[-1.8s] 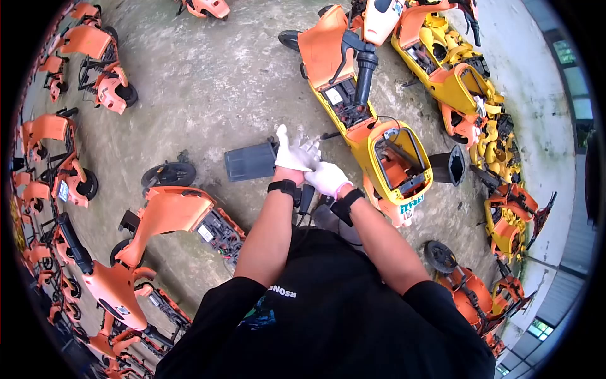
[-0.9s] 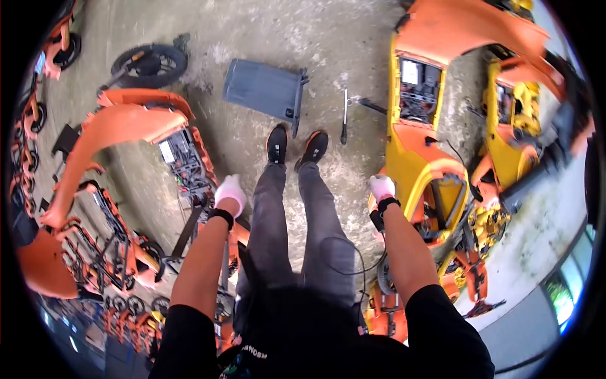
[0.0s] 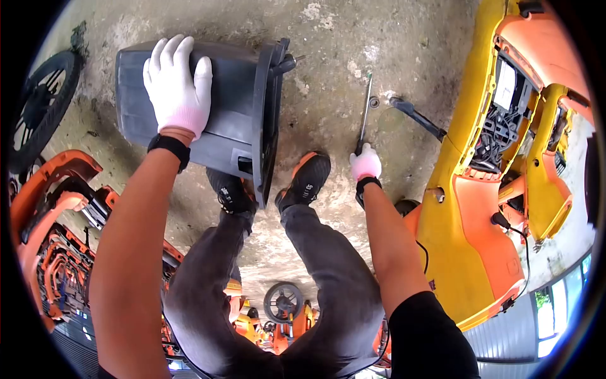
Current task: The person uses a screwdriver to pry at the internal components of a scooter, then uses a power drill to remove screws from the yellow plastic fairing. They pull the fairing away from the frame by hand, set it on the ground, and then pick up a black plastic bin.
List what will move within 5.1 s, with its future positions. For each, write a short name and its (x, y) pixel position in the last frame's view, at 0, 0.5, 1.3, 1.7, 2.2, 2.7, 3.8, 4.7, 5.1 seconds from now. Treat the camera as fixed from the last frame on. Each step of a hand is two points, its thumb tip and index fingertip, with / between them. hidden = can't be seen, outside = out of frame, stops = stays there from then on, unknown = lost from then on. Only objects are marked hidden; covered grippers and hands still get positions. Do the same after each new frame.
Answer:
long black-handled screwdriver: (365, 118) (389, 81) (300, 89) (304, 86) (320, 72) (322, 72) (556, 124) (560, 100) hidden
small metal ring: (374, 101) (374, 101) (374, 101) (374, 101) (340, 96) (306, 92) hidden hidden hidden
right hand: (353, 151)/(363, 149) (372, 104)/(387, 100) (295, 120)/(302, 121) (291, 124)/(297, 123) (308, 85)/(319, 87) (310, 93)/(317, 92) (564, 176)/(563, 152) (566, 91)/(560, 99) (442, 47)/(443, 53)

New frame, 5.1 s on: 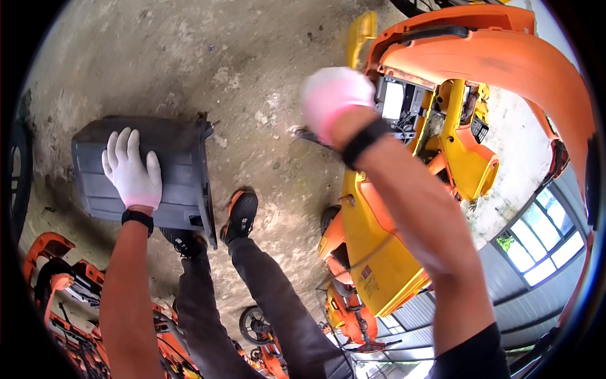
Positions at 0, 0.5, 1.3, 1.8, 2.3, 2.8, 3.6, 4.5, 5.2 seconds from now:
long black-handled screwdriver: hidden hidden (402, 179) (402, 219) (400, 257) (360, 238) (330, 248) (332, 201) (296, 225)
dark grey plastic bin: (149, 176) (149, 174) (150, 172) (164, 188) (182, 192) (212, 221) (166, 182) stops
left hand: (147, 150)/(133, 126) (145, 148)/(133, 126) (145, 144)/(133, 125) (149, 153)/(133, 136) (148, 152)/(132, 137) (166, 266)/(158, 249) (257, 276)/(263, 274) (267, 262)/(271, 262) (256, 290)/(260, 283)
right hand: (321, 105)/(323, 107) (375, 102)/(380, 99) (426, 190)/(424, 182) (354, 195)/(356, 193) (408, 270)/(405, 249) (377, 253)/(377, 243) (330, 252)/(334, 248) (340, 198)/(345, 194) (299, 233)/(307, 233)

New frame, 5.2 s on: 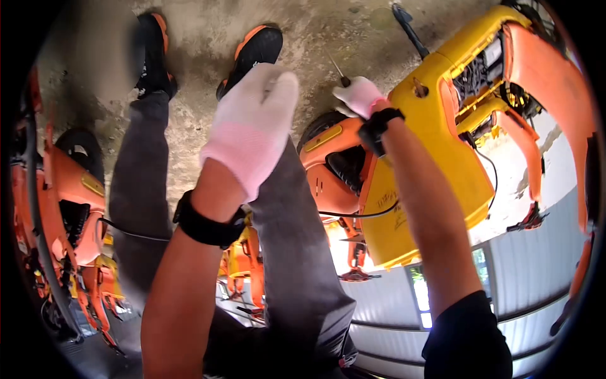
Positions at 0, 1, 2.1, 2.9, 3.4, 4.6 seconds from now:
long black-handled screwdriver: (341, 75) (382, 283) (493, 181) (489, 178) (491, 174) (505, 179)
orange rear fairing with green license plate: hidden (378, 276) (367, 244) (375, 253) (367, 260) (377, 259)
left hand: (286, 76)/(287, 81) (378, 285)/(363, 271) (469, 191)/(479, 178) (471, 192)/(478, 180) (471, 187)/(475, 174) (474, 189)/(475, 172)
right hand: (338, 87)/(342, 97) (377, 293)/(373, 278) (383, 238)/(377, 236) (390, 246)/(379, 244) (383, 252)/(377, 251) (391, 253)/(387, 252)

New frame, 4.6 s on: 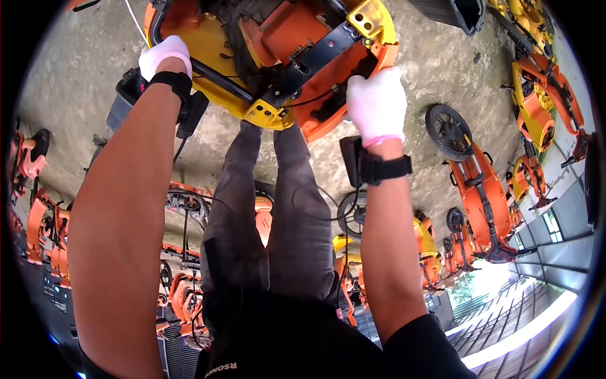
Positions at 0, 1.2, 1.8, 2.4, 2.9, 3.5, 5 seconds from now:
long black-handled screwdriver: (137, 23) (142, 32) hidden hidden hidden outside (380, 8)
orange rear fairing with green license plate: (341, 106) (351, 108) (348, 112) (358, 107) (350, 105) (376, 76) (379, 71)
left hand: (170, 41)/(166, 43) (169, 40)/(167, 48) (161, 34)/(155, 46) (165, 43)/(165, 48) (166, 34)/(158, 42) (325, 6)/outside (365, 26)/outside
right hand: (361, 76)/(380, 74) (376, 59)/(389, 44) (376, 59)/(384, 37) (384, 56)/(393, 33) (374, 57)/(391, 39) (349, 69)/(375, 59) (341, 78)/(376, 62)

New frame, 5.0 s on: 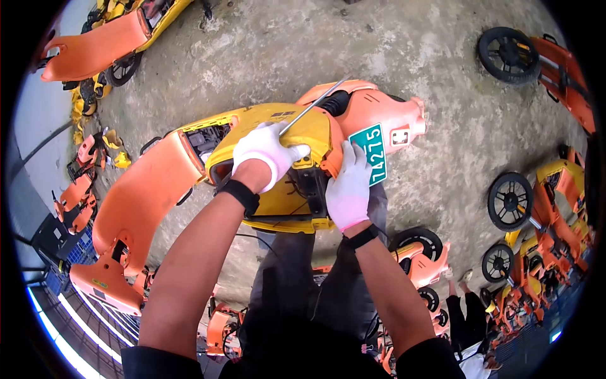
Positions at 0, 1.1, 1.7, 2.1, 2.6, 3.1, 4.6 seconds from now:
long black-handled screwdriver: (303, 114) (285, 107) (283, 274) (330, 276) (354, 286) (310, 291) (236, 187)
blue cordless power drill: hidden hidden (268, 221) (268, 221) (271, 221) (273, 236) (452, 215)
left hand: (304, 147)/(284, 123) (299, 149)/(271, 125) (294, 272)/(301, 270) (337, 274)/(343, 269) (355, 276)/(361, 270) (315, 284)/(321, 275) (263, 193)/(268, 199)
right hand: (338, 174)/(346, 142) (339, 189)/(346, 152) (302, 259)/(301, 253) (279, 219)/(288, 218) (274, 225)/(280, 225) (293, 242)/(295, 236) (444, 218)/(441, 198)

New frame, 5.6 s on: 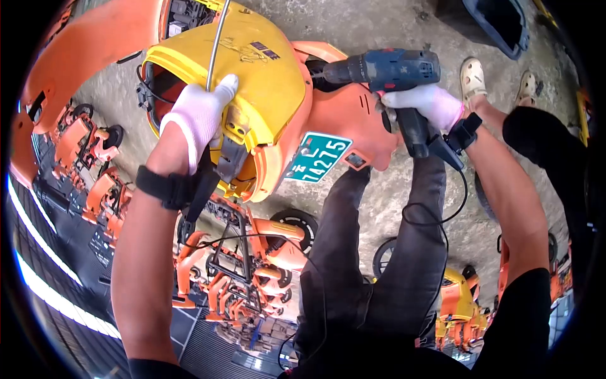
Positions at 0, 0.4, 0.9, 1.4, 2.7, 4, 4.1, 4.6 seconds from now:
long black-handled screwdriver: (215, 52) (211, 51) (210, 54) (208, 62) (204, 63) (205, 67) (206, 67) (209, 78)
blue cordless power drill: (393, 74) (387, 50) (382, 47) (374, 42) (363, 25) (366, 22) (373, 24) (435, 82)
left hand: (235, 74)/(235, 103) (235, 76)/(232, 102) (241, 77)/(233, 105) (235, 81)/(220, 106) (233, 87)/(220, 107) (230, 86)/(215, 110) (232, 88)/(217, 112) (197, 125)/(201, 134)
right hand: (388, 99)/(381, 90) (389, 80)/(380, 78) (386, 78)/(375, 77) (388, 72)/(371, 62) (375, 62)/(377, 75) (382, 57)/(384, 68) (387, 60)/(388, 70) (422, 111)/(414, 108)

